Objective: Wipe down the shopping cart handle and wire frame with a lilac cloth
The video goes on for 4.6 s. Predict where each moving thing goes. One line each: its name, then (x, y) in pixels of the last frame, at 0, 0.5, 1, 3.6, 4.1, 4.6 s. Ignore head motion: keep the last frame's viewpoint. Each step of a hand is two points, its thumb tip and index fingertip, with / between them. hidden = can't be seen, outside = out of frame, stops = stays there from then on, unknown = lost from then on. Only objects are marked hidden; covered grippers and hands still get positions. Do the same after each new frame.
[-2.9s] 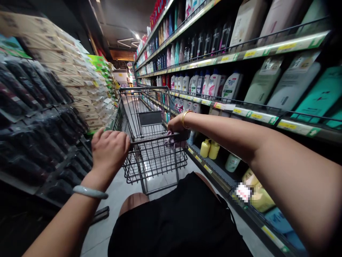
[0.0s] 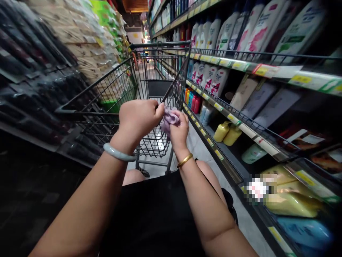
lilac cloth: (170, 119) (169, 122) (169, 125) (155, 138) (145, 143) (144, 136)
left hand: (161, 104)/(153, 114) (159, 107)/(150, 117) (153, 114)/(140, 118) (133, 112)/(128, 113) (131, 110)/(124, 110) (141, 101)/(133, 105)

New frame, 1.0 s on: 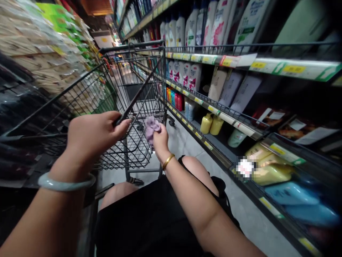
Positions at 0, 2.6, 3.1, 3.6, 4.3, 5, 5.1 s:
lilac cloth: (151, 129) (141, 145) (130, 153) (127, 146) (134, 151) (143, 127) (144, 124)
black wire shopping cart: (115, 114) (111, 121) (111, 115) (110, 113) (120, 119) (118, 118) (117, 118)
left hand: (128, 122)/(115, 128) (106, 124)/(102, 126) (103, 122)/(97, 123) (114, 110)/(106, 116) (95, 122)/(88, 127) (79, 128)/(81, 132) (77, 126)/(83, 130)
right hand: (152, 129)/(152, 122) (141, 143)/(144, 138) (130, 151)/(130, 144) (128, 143)/(128, 137) (137, 146)/(135, 139) unknown

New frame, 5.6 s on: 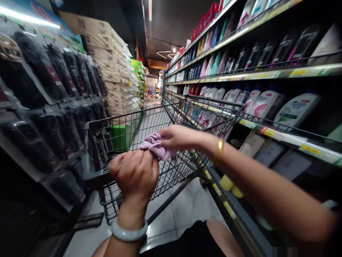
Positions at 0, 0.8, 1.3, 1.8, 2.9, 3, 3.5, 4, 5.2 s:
lilac cloth: (156, 145) (160, 140) (152, 168) (153, 171) (163, 163) (176, 153) (178, 152) (192, 148) (173, 162)
black wire shopping cart: (163, 146) (142, 155) (144, 155) (150, 153) (157, 152) (159, 152) (166, 150) (174, 146) (172, 147)
left hand: (152, 155)/(152, 162) (133, 150)/(137, 150) (138, 152)/(145, 142) (139, 150)/(144, 138) (141, 153)/(150, 144) (141, 153)/(151, 143) (143, 146)/(146, 141) (190, 133)/(179, 141) (174, 134)/(157, 141)
right hand: (157, 140)/(163, 139) (158, 138)/(153, 142) (153, 167)/(147, 168) (153, 171)/(149, 172) (167, 161)/(164, 161) (177, 154)/(176, 150) (182, 153)/(179, 149) (197, 150)/(196, 144) (176, 164)/(170, 162)

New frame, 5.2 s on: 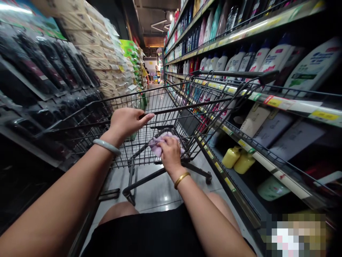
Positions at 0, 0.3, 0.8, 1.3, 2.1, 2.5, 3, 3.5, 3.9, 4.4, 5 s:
lilac cloth: (162, 143) (171, 132) (204, 116) (183, 115) (184, 121) (206, 120) (207, 119) (198, 120) (202, 117) (213, 119) (192, 134)
black wire shopping cart: (155, 128) (156, 127) (153, 130) (153, 132) (148, 139) (149, 140) (151, 136) (148, 133) (154, 128) stops
left hand: (154, 115)/(138, 124) (151, 116)/(138, 125) (167, 113)/(158, 120) (168, 116)/(158, 128) (157, 120)/(150, 133) (153, 118)/(149, 132) (151, 117)/(149, 132) (149, 114)/(145, 127) (163, 107)/(162, 112) (220, 102)/(194, 115) (205, 102)/(184, 115)
right hand: (165, 145)/(158, 143) (176, 133)/(170, 132) (209, 118)/(214, 107) (184, 119)/(182, 110) (187, 122)/(182, 116) (206, 117)/(204, 115) (207, 118)/(204, 117) (197, 119)/(194, 121) (202, 116)/(197, 118) (211, 119)/(206, 118) (190, 134)/(186, 134)

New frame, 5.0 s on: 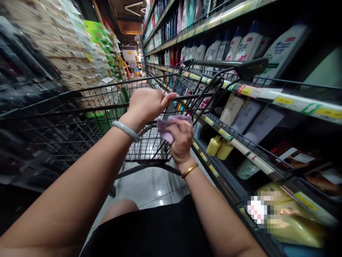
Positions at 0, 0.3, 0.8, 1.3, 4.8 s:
lilac cloth: (171, 127) (165, 134) (168, 121) (191, 98) (132, 109)
black wire shopping cart: (126, 123) (127, 122) (126, 123) (135, 120) (141, 115)
left hand: (179, 92)/(161, 108) (170, 93)/(155, 108) (160, 93)/(149, 109) (163, 92)/(158, 102) (125, 124)/(77, 81)
right hand: (168, 127)/(164, 128) (160, 132)/(157, 134) (169, 120)/(165, 122) (189, 102)/(182, 103) (139, 121)/(132, 107)

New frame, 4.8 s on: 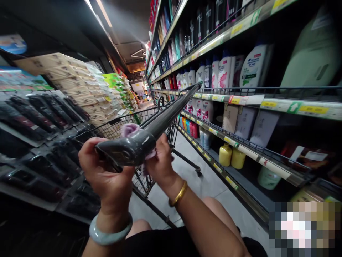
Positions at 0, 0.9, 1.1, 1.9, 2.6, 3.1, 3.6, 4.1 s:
lilac cloth: (138, 141) (171, 159) hidden (104, 108) (123, 106) (100, 168) (80, 192) (101, 178)
black wire shopping cart: (142, 146) (80, 176) (54, 190) (18, 211) (20, 211) (44, 210) (62, 201) (82, 190)
left hand: (133, 154)/(108, 138) (99, 184)/(70, 166) (96, 183)/(67, 167) unknown
right hand: (143, 147)/(138, 139) (172, 142)/(173, 139) unknown

